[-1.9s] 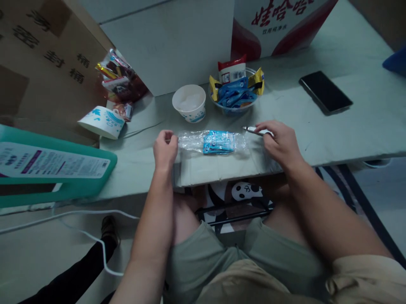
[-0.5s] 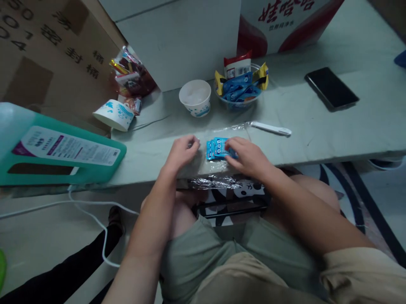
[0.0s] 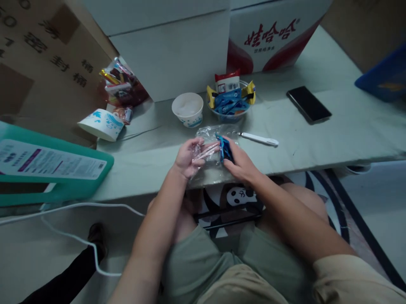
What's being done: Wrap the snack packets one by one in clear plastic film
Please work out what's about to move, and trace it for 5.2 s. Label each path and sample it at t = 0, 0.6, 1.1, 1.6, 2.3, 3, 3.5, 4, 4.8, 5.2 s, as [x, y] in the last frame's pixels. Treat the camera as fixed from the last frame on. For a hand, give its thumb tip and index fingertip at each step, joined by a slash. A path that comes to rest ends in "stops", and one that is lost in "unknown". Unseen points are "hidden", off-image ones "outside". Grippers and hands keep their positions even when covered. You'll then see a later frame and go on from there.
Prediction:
bunch of blue snack packets: [225, 149] [253, 122] [228, 76] hidden hidden hidden hidden hidden hidden hidden
clear plastic film sheet: [213, 155] [210, 155] [214, 153] [211, 154] [207, 155] [197, 166] [217, 161] [205, 157] [211, 141] [209, 146]
left hand: [201, 142]/[198, 146] [191, 136]/[189, 140] [195, 132]/[192, 136] [194, 132]/[193, 136] [190, 130]/[189, 137] [160, 135]/[157, 133] [199, 186]/[211, 173] [189, 157]/[196, 156] [177, 137]/[178, 148] [179, 143]/[175, 146]
right hand: [223, 161]/[218, 137] [249, 118]/[255, 106] [221, 80]/[225, 69] unknown

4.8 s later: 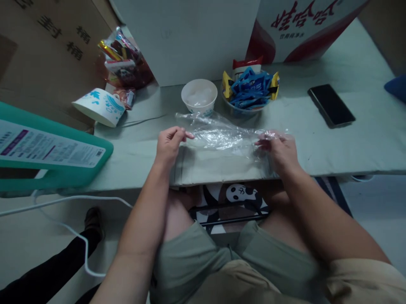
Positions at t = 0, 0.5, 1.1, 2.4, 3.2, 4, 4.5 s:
clear plastic film sheet: [223, 137] [219, 142] [220, 151] [225, 143] [225, 146] [223, 151] [226, 140]
left hand: [186, 128]/[186, 141] [188, 135]/[182, 139] [187, 139]/[182, 131] [212, 141]/[212, 137] [203, 146]/[211, 143] [202, 140]/[203, 142] [200, 134]/[199, 132]
right hand: [262, 133]/[260, 138] [252, 146]/[255, 134] [249, 163]/[256, 137] [239, 144]/[236, 137] [238, 142]/[243, 125] [240, 144]/[239, 142] [232, 147]/[238, 143]

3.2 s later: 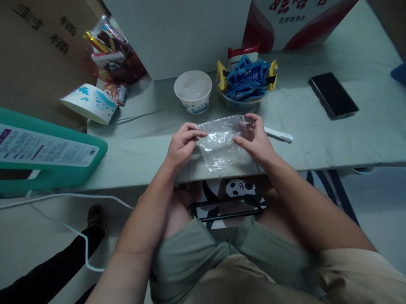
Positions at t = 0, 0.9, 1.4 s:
left hand: [197, 142]/[205, 139] [195, 136]/[197, 138] [194, 130]/[192, 128]
right hand: [234, 137]/[239, 119] [235, 139]/[234, 137] [228, 142]/[234, 139]

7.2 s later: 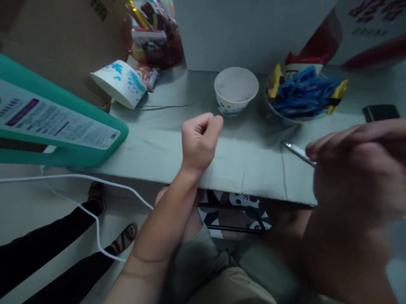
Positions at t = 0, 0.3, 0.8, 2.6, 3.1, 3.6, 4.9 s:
white and blue paper cup: [235, 90] [235, 90] [235, 90] outside outside hidden hidden
clear bowl of blue and yellow snacks: [303, 95] [303, 95] [303, 95] outside outside outside hidden
orange-brown snack packet: [147, 77] [147, 77] [146, 79] hidden hidden hidden [126, 75]
clear plastic film sheet: [147, 77] [147, 77] [142, 78] hidden hidden hidden [126, 75]
left hand: [227, 117]/[208, 145] [166, 93]/[161, 121] [143, 82]/[148, 111] outside [379, 75]/[389, 76] [359, 84]/[362, 86] unknown

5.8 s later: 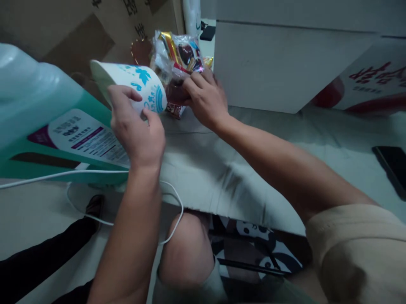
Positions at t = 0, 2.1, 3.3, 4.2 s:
white utility knife: [327, 183] [327, 183] [336, 178] [336, 187]
white and blue paper cup: [130, 87] [260, 122] stops
red bowl of assorted snacks: [178, 68] [321, 125] stops
orange-brown snack packet: [176, 110] [209, 135] [271, 160] [279, 173]
clear plastic film sheet: [176, 110] [208, 136] [269, 161] [275, 173]
left hand: [148, 114]/[143, 102] [219, 137]/[215, 129] [268, 169]/[271, 154] [278, 182]/[278, 159]
right hand: [184, 93]/[184, 91] [287, 180]/[279, 172] [324, 179]/[316, 175] [319, 180]/[314, 183]

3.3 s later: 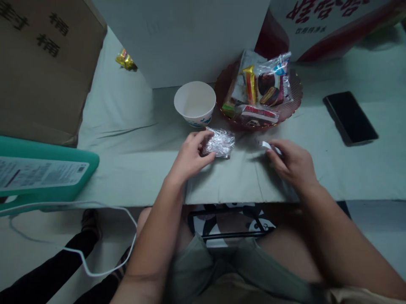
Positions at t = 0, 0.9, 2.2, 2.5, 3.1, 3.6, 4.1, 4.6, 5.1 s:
white utility knife: [273, 148] [268, 156] hidden [283, 157] stops
orange-brown snack packet: [218, 143] [229, 155] [227, 156] [227, 156] [225, 164] [218, 158] [230, 157] [240, 155] [226, 170]
clear plastic film sheet: [219, 143] [234, 156] [216, 161] [221, 159] [222, 192] [218, 181] [199, 173] [197, 173] [207, 176]
left hand: [212, 153]/[213, 136] [223, 164]/[222, 141] [178, 147]/[180, 136] [205, 151]/[205, 152] [211, 205]/[214, 198] [216, 157]/[218, 153] [192, 138]/[195, 142] [195, 135]/[198, 139] [201, 136]/[203, 139]
right hand: [266, 151]/[262, 147] [263, 152]/[263, 155] [275, 158]/[259, 153] [246, 157]/[241, 146] [252, 184]/[247, 184] [227, 171]/[221, 155] [240, 164]/[224, 151] [248, 161]/[238, 150] [273, 130]/[274, 129]

